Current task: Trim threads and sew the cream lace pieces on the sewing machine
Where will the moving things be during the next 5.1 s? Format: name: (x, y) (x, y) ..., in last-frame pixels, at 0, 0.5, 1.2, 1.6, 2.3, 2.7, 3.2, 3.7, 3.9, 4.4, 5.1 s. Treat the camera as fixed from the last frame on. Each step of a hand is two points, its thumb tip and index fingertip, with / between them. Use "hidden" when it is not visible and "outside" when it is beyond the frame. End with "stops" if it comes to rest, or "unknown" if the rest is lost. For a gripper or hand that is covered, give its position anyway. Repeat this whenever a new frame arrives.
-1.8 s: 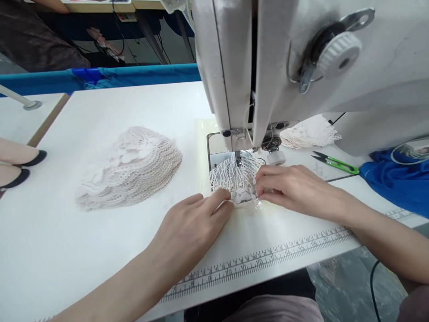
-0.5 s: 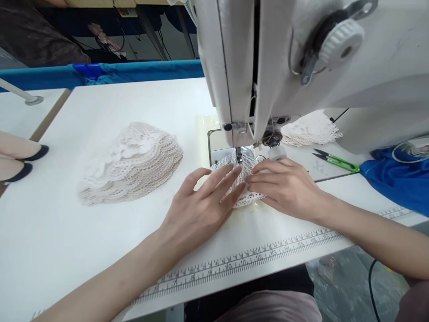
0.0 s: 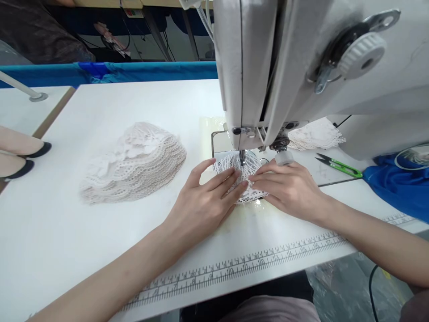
cream lace piece: (241, 175) (243, 170) (243, 166) (240, 163) (239, 160) (238, 158) (237, 156) (231, 152) (231, 151) (243, 183) (250, 182)
left hand: (235, 194)/(249, 184) (234, 184)/(247, 172) (235, 188)/(248, 177) (236, 188)/(248, 176) (239, 188)/(247, 175) (239, 187)/(247, 175) (238, 184)/(245, 173) (239, 182)/(246, 170) (239, 181)/(244, 169) (230, 178)/(232, 172) (249, 195)/(250, 174)
right hand: (264, 182)/(254, 189) (259, 174)/(250, 176) (260, 172)/(251, 176) (259, 173)/(252, 176) (254, 178)/(250, 172) (254, 178)/(250, 170) (252, 177)/(251, 169) (252, 175)/(250, 165) (252, 174)/(250, 164) (264, 172)/(250, 171) (263, 172)/(251, 166)

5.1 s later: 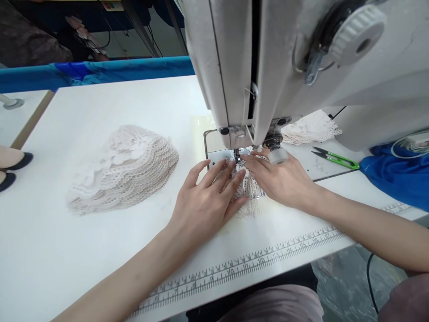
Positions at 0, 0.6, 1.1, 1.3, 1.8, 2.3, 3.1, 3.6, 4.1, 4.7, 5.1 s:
cream lace piece: (247, 182) (248, 184) (245, 183) (244, 177) (244, 180) (241, 177) (240, 171) (238, 166) (238, 164) (236, 157) (233, 151)
left hand: (245, 195)/(246, 173) (249, 194)/(246, 171) (249, 202)/(246, 177) (239, 204)/(243, 190) (233, 196)/(243, 181) (232, 192)/(243, 178) (231, 191)/(244, 179) (233, 187)/(244, 176) (237, 193)/(245, 180) (239, 188)/(240, 172) (238, 184)/(236, 162)
right hand: (259, 170)/(246, 165) (251, 172)/(246, 161) (255, 176)/(245, 173) (247, 211)/(246, 183) (255, 186)/(246, 188) (258, 183)/(246, 184) (255, 183)/(244, 181) (253, 180)/(243, 176) (247, 185)/(244, 176) (246, 183)/(243, 172) (246, 177)/(243, 164)

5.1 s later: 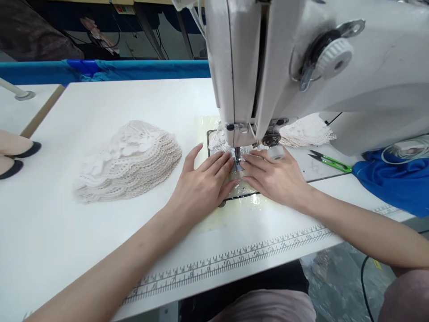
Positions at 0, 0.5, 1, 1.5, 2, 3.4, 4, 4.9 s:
cream lace piece: (235, 150) (225, 144) (223, 214) (222, 201) (229, 209) (231, 194) (232, 202) (237, 213)
left hand: (239, 181)/(238, 160) (234, 178)/(230, 159) (230, 185)/(224, 187) (225, 168)/(223, 180) (235, 191)/(237, 189) (225, 188)/(227, 190) (230, 191)/(234, 192) (237, 189)/(239, 173)
right hand: (246, 175)/(244, 163) (254, 166)/(254, 158) (245, 186)/(246, 174) (242, 193)/(245, 187) (245, 194)/(242, 182) (249, 186)/(240, 186) (249, 195)/(246, 196) (243, 173)/(241, 177)

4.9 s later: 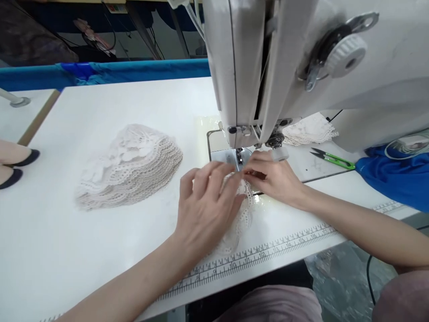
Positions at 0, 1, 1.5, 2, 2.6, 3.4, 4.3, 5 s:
cream lace piece: (240, 215) (234, 197) (236, 191) (236, 187) (234, 184) (234, 170) (229, 164) (225, 160)
left hand: (239, 190)/(240, 174) (238, 184)/(250, 172) (238, 185)/(248, 173) (238, 184)/(248, 173) (237, 180)/(245, 169) (221, 166)/(237, 168) (235, 190)/(246, 180) (234, 180)/(245, 170)
right hand: (244, 173)/(242, 177) (261, 170)/(250, 166) (259, 169)/(251, 167) (259, 169)/(251, 167) (259, 167)/(249, 162) (249, 167)/(245, 167) (255, 175)/(251, 182) (255, 168)/(249, 175)

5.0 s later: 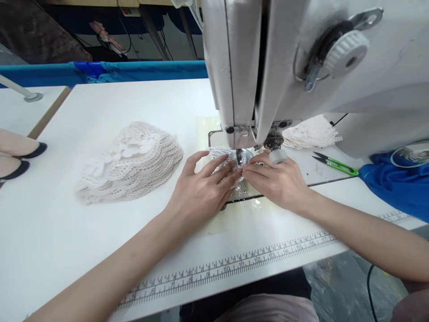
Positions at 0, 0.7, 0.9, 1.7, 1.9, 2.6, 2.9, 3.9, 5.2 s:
cream lace piece: (224, 161) (222, 160) (221, 158) (220, 152) (219, 152) (222, 156) (222, 155) (242, 183) (247, 167)
left hand: (232, 182)/(244, 172) (234, 190)/(247, 179) (233, 189)/(247, 178) (234, 182)/(240, 168) (235, 181)/(240, 168) (221, 175)/(230, 167) (221, 175)/(230, 167) (226, 183)/(240, 172) (228, 186)/(247, 181)
right hand: (254, 170)/(248, 177) (247, 181)/(246, 175) (246, 180)/(245, 174) (246, 175)/(247, 167) (246, 174)/(248, 166) (248, 183)/(235, 184) (248, 183)/(235, 184) (244, 186)/(246, 180) (256, 174)/(246, 170)

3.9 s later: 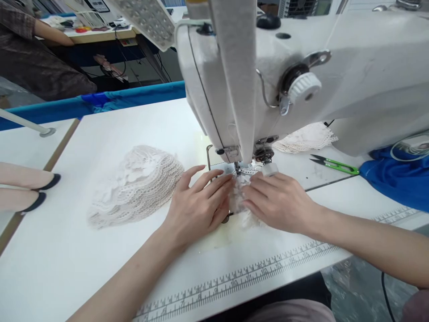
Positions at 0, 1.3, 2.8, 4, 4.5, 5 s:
cream lace piece: (243, 195) (246, 178) (248, 171) (247, 166) (241, 163) (242, 161)
left hand: (227, 196)/(239, 184) (229, 199)/(247, 191) (225, 193)/(240, 187) (225, 186)/(235, 174) (227, 183)/(236, 170) (232, 188)/(236, 172)
right hand: (244, 198)/(247, 191) (255, 184)/(245, 181) (260, 186)/(248, 189) (259, 180)/(243, 179) (259, 179)/(246, 174) (256, 176)/(250, 176)

